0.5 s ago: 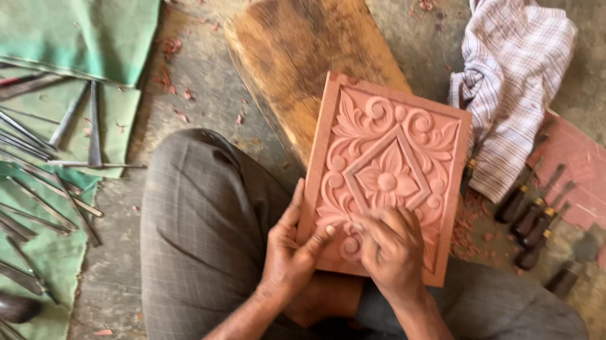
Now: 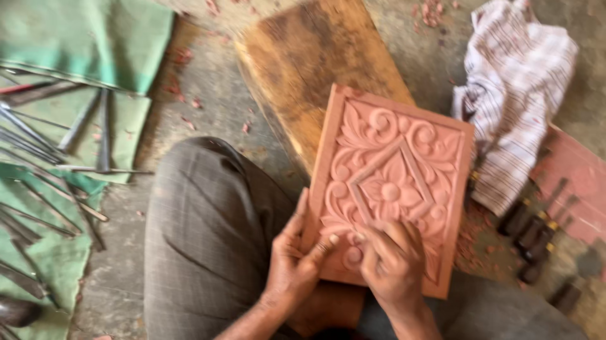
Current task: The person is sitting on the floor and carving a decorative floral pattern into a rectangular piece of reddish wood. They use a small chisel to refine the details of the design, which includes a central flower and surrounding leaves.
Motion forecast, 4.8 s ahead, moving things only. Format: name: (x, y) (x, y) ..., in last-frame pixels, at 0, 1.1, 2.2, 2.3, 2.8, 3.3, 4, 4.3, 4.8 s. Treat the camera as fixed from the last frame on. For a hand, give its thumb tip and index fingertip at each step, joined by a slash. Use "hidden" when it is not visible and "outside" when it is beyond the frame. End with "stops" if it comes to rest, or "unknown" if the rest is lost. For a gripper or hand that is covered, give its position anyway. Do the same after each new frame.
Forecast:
carved reddish wooden panel: (390, 192) (385, 175) (389, 176) (385, 173) (385, 172) (390, 179) (381, 166) (378, 163) (373, 157)
small carving tool: hidden hidden hidden (364, 226) (360, 223) (372, 230) (389, 238) (384, 234) (379, 221)
left hand: (335, 237)/(311, 189) (338, 233)/(306, 191) (340, 232)/(310, 189) (339, 231)/(309, 189) (338, 232)/(310, 190) (341, 233)/(311, 191) (344, 227)/(323, 193) (342, 224)/(325, 193) (339, 222)/(320, 191)
right hand: (378, 240)/(365, 225) (386, 240)/(381, 224) (387, 239)/(372, 222) (388, 237)/(372, 221) (384, 236)/(370, 221) (389, 240)/(372, 222) (392, 243)/(398, 234) (390, 240)/(393, 228) (391, 240)/(387, 221)

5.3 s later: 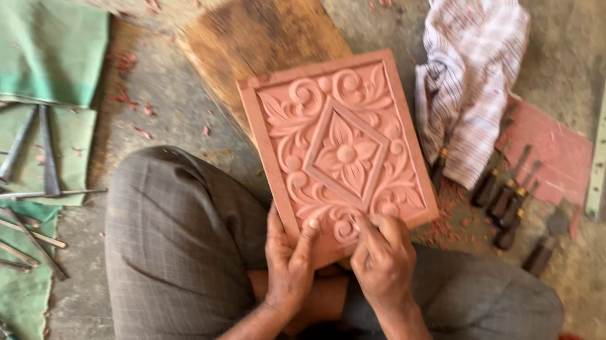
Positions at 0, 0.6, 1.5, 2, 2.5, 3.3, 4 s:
small carving tool: (353, 222) (348, 215) (358, 232) (357, 225) (354, 218) (357, 217) (434, 207)
right hand: (368, 234)/(361, 216) (365, 232)/(359, 212) (368, 231)/(361, 215) (364, 233)/(364, 218) (367, 233)/(360, 215) (369, 233)/(365, 216) (438, 212)/(439, 209)

